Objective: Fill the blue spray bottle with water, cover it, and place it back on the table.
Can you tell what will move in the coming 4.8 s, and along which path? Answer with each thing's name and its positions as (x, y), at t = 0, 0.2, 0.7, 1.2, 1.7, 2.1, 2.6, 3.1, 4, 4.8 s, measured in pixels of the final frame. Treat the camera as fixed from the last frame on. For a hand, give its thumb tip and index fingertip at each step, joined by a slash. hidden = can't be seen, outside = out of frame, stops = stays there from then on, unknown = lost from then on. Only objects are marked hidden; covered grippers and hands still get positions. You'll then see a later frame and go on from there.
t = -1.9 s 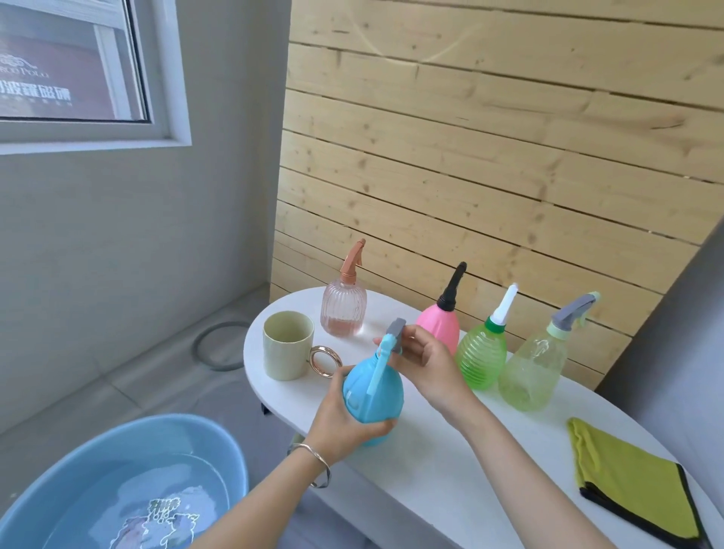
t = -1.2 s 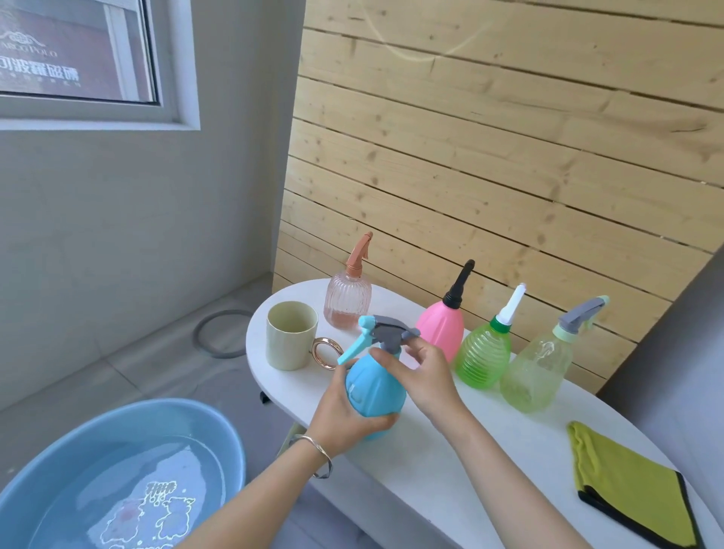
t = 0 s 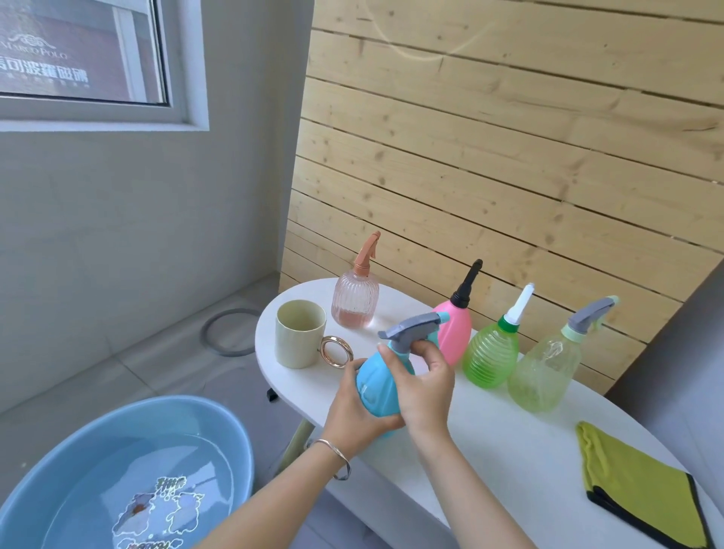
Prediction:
blue spray bottle: (385, 383) (398, 387) (416, 383) (434, 392) (441, 399) (448, 399) (445, 403) (442, 398) (403, 346) (393, 304)
left hand: (413, 420)/(377, 364) (422, 430)/(377, 365) (435, 417)/(389, 360) (454, 442)/(408, 366) (458, 446)/(414, 367) (465, 430)/(441, 361) (453, 441)/(432, 363) (460, 437)/(431, 369) (364, 301)/(353, 268) (368, 296)/(355, 267)
right hand: (382, 344)/(396, 340) (402, 344)/(410, 335) (416, 348)/(420, 335) (432, 352)/(437, 339) (438, 358)/(444, 342) (443, 361)/(450, 343) (446, 366)/(442, 348) (440, 361)/(444, 345) (382, 348)/(412, 321) (377, 307)/(406, 288)

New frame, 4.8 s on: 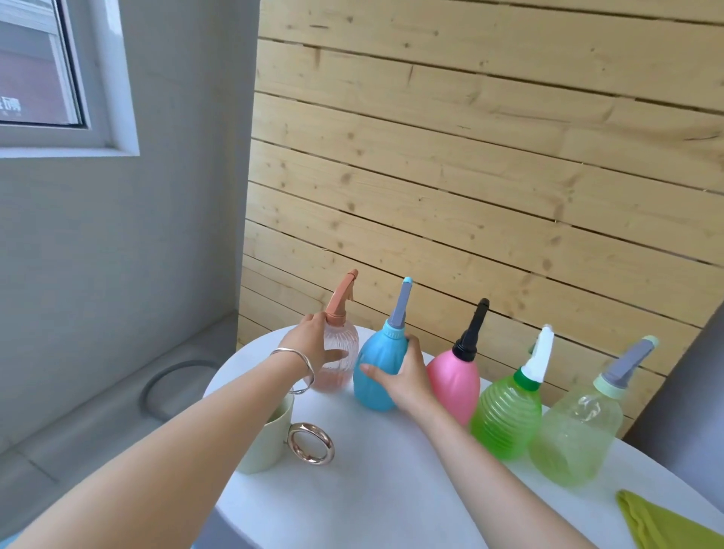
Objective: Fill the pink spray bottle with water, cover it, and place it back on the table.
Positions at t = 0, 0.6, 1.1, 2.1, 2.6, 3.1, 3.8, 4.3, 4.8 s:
pink spray bottle: (454, 385) (454, 385) (444, 396) outside outside outside outside outside outside
black spray head: (472, 331) (472, 331) (470, 330) (484, 344) (547, 427) outside (417, 490) (408, 539) (408, 539)
cream mug with ring handle: (268, 439) (268, 439) (268, 439) (268, 439) (268, 439) (268, 439) (268, 439) (268, 439) (245, 436)
left hand: (347, 352)/(328, 314) (354, 345)/(323, 325) (423, 399)/(396, 347) outside/(438, 437) outside/(407, 464) outside/(400, 504) outside/(346, 486) outside/(302, 474) outside/(51, 529)
right hand: (360, 365)/(393, 337) (398, 358)/(417, 334) (446, 347)/(453, 341) (471, 407)/(422, 384) (434, 430)/(420, 403) (599, 325)/(568, 312) (414, 488)/(412, 461) (400, 467)/(403, 441) (309, 421)/(305, 458)

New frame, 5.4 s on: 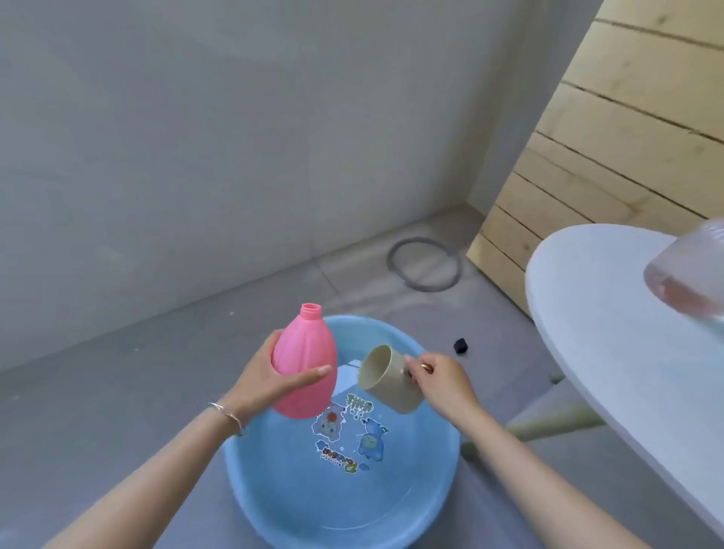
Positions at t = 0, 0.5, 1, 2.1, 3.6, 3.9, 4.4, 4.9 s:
pink spray bottle: (304, 363) (282, 395) (241, 409) (311, 406) (319, 425) stops
cream mug with ring handle: (390, 378) (364, 380) (308, 431) (367, 393) (350, 392) (349, 390) (344, 387) (337, 381)
left hand: (327, 372)/(309, 332) (296, 402)/(285, 374) (253, 417)/(241, 375) (332, 437)/(314, 384) (333, 458)/(317, 400) stops
right hand: (406, 353)/(418, 382) (371, 395)/(380, 415) (313, 459)/(322, 473) (429, 392)/(441, 425) (401, 380)/(420, 399) (397, 380)/(420, 399) (391, 378)/(417, 401) (382, 381)/(406, 403)

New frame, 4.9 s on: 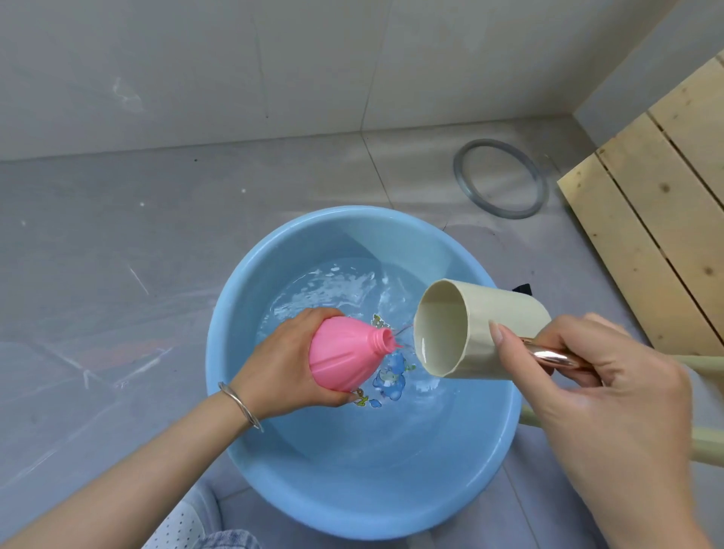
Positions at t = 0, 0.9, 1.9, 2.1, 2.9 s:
pink spray bottle: (346, 353) (347, 352) (293, 312) stops
cream mug with ring handle: (477, 329) (466, 312) (366, 343) (343, 367) (360, 393)
left hand: (359, 401)/(348, 318) (360, 402)/(347, 317) (324, 355)/(296, 280) (323, 349)/(294, 275) (330, 352)/(295, 275)
right hand: (497, 332)/(539, 383) (458, 335)/(491, 383) (355, 381)/(367, 392) (334, 408)/(347, 421) (426, 394)/(434, 428)

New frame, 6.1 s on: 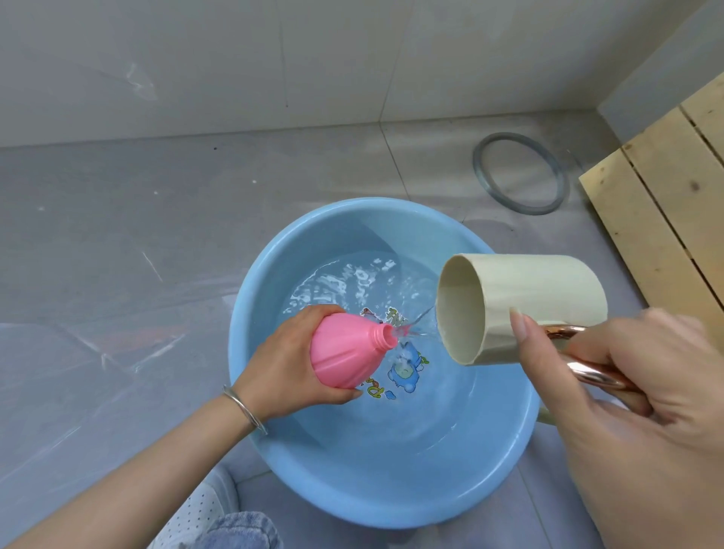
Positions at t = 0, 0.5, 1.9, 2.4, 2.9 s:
pink spray bottle: hidden hidden (326, 311) (323, 305) (342, 344)
cream mug with ring handle: hidden hidden (342, 383) (393, 364) (441, 337)

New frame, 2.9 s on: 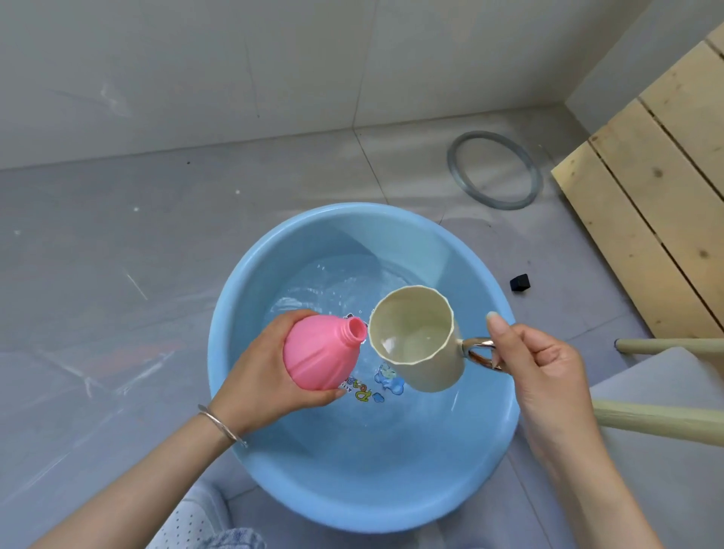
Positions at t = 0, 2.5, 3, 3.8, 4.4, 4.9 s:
pink spray bottle: (322, 351) (324, 357) (325, 358) (324, 356) (319, 336) (473, 148)
cream mug with ring handle: (416, 337) hidden hidden (419, 308) (432, 322) hidden
left hand: (348, 397)/(324, 318) (342, 401)/(321, 321) (341, 400)/(322, 321) (343, 397)/(321, 320) (351, 384)/(321, 301) (608, 297)/(475, 62)

